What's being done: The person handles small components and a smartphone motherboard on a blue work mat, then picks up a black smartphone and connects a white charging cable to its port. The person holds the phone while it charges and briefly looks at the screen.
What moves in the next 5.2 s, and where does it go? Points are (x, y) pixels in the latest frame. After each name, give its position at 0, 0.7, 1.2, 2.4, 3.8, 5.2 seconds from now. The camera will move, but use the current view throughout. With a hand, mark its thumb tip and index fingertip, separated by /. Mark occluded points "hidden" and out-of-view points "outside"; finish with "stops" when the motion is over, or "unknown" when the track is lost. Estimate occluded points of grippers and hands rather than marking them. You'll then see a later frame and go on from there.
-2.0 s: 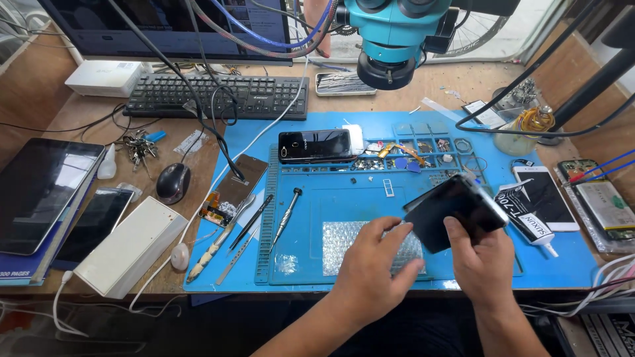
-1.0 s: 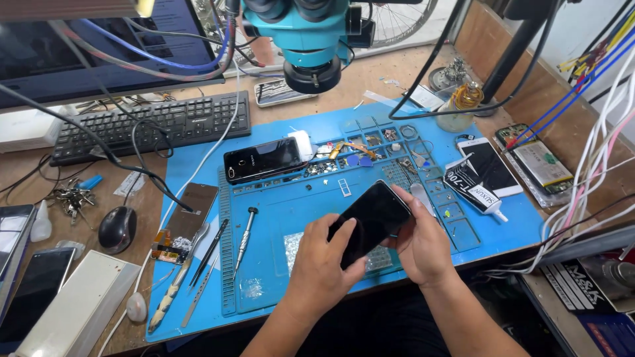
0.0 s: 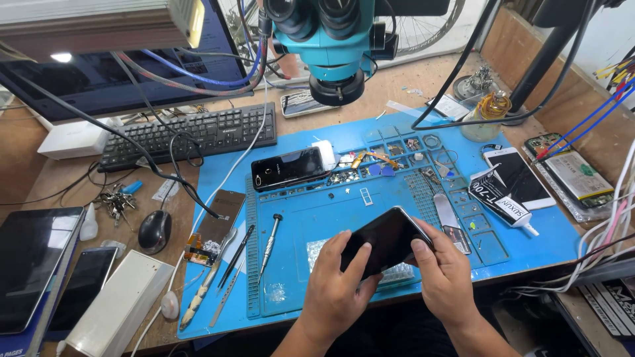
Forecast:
black smartphone with teal edges: (385, 242) (371, 248) (368, 246) (373, 244) (381, 250) (339, 271)
left hand: (378, 271)/(367, 246) (373, 275)/(355, 248) (372, 275)/(351, 245) (365, 262)/(350, 232) (353, 260)/(352, 252) (321, 274)/(323, 261)
right hand: (417, 243)/(411, 219) (394, 258)/(397, 229) (404, 254)/(396, 223) (396, 245)/(391, 227) (415, 242)/(408, 234) (356, 271)/(348, 256)

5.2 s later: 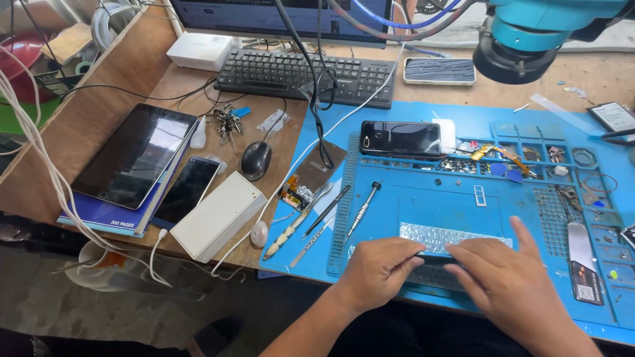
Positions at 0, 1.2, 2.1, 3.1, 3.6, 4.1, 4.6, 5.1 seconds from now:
black smartphone with teal edges: (439, 264) (509, 258) (447, 260) (574, 268) (609, 288) (566, 287) (523, 335) (506, 348)
small SIM card tray: (480, 195) (480, 195) (480, 195) (480, 195) (479, 191) (531, 254) (502, 303) (476, 303)
left hand: (422, 260)/(427, 248) (487, 264)/(492, 251) (422, 257)/(425, 246) (427, 259)/(409, 277) (493, 202)/(460, 213) (531, 234)/(539, 234) (483, 290)/(495, 288) (463, 289)/(471, 287)
right hand: (453, 270)/(448, 251) (530, 267)/(534, 255) (469, 268)/(466, 250) (587, 276)/(596, 267) (617, 286)/(587, 265) (582, 282)/(578, 282) (542, 342)/(542, 312) (522, 349)/(520, 313)

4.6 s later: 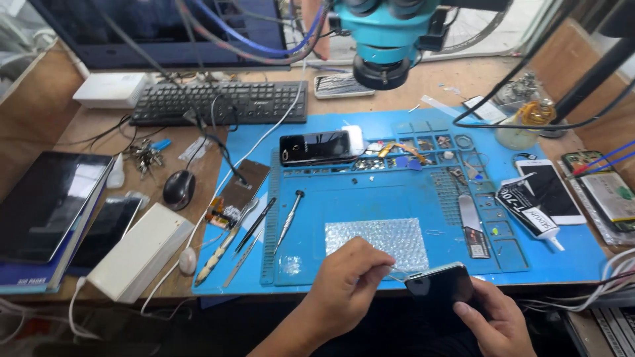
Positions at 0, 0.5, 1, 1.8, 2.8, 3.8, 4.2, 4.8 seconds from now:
black smartphone with teal edges: (444, 302) (435, 318) (432, 318) (425, 337) (423, 333) (429, 332) (435, 283) (431, 277)
small SIM card tray: (397, 275) (388, 281) (400, 298) (397, 292) (409, 276) (421, 278) (433, 224) (425, 218)
left hand: (387, 267)/(395, 263) (378, 272)/(386, 268) (393, 294)/(392, 295) (391, 295)/(400, 275) (396, 299)/(405, 298) (413, 306)/(412, 307) (407, 302)/(418, 315) (407, 303)/(414, 314)
right hand: (459, 305)/(457, 279) (445, 315)/(442, 284) (443, 323)/(440, 317) (432, 338)/(428, 321) (448, 332)/(437, 310) (446, 322)/(430, 309) (458, 287)/(452, 264) (450, 279)/(442, 258)

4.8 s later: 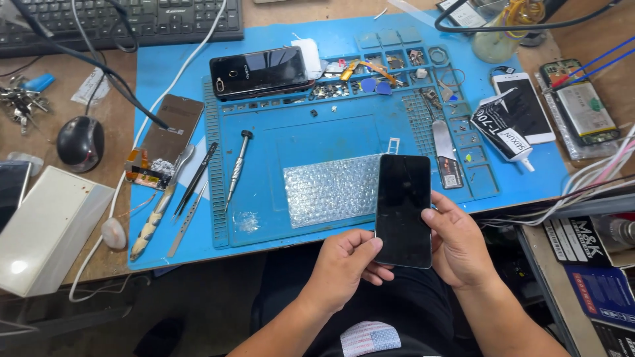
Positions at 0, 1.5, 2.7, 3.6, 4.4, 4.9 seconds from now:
black smartphone with teal edges: (404, 210) (350, 296) (349, 185) (349, 166) hidden hidden
small SIM card tray: (393, 146) hidden hidden (416, 263) stops
left hand: (380, 240)/(387, 250) (306, 296)/(307, 286) (351, 212)/(336, 168) (351, 192)/(335, 161) unknown
right hand: (424, 210)/(414, 189) (410, 302)/(387, 306) (390, 282)/(381, 274) (435, 319)/(432, 323) (428, 330)/(424, 335) (412, 298)/(413, 298)

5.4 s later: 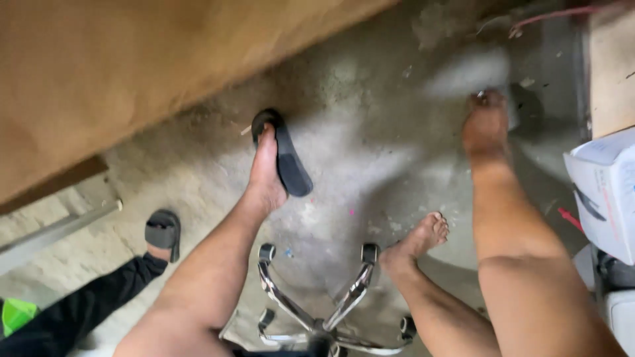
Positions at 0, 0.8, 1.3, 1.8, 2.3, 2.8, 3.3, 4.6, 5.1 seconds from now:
left hand: (269, 117)/(274, 130) outside unknown
right hand: (474, 101)/(477, 95) (474, 143)/(470, 139) unknown

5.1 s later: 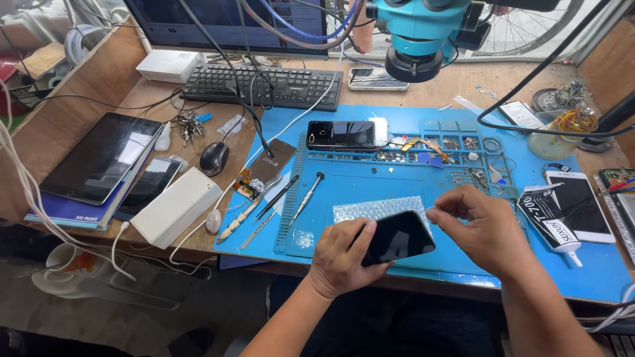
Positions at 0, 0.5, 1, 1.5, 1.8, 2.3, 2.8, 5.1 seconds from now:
black smartphone with teal edges: (392, 239) (388, 233) (386, 233) (393, 234) (414, 258) (426, 317) (424, 314) (338, 291)
left hand: (395, 258)/(373, 224) (392, 254)/(372, 216) (391, 254)/(369, 218) (395, 257)/(371, 218) (420, 301)/(389, 243) (419, 316)/(423, 307) (400, 276)/(407, 269) (343, 330)/(340, 312)
right hand: (431, 216)/(436, 208) (431, 207)/(438, 197) (420, 227)/(425, 205) (408, 237)/(414, 207) (413, 279)/(411, 259) (438, 327)/(424, 318) (454, 299)/(411, 278) (489, 349)/(501, 320)

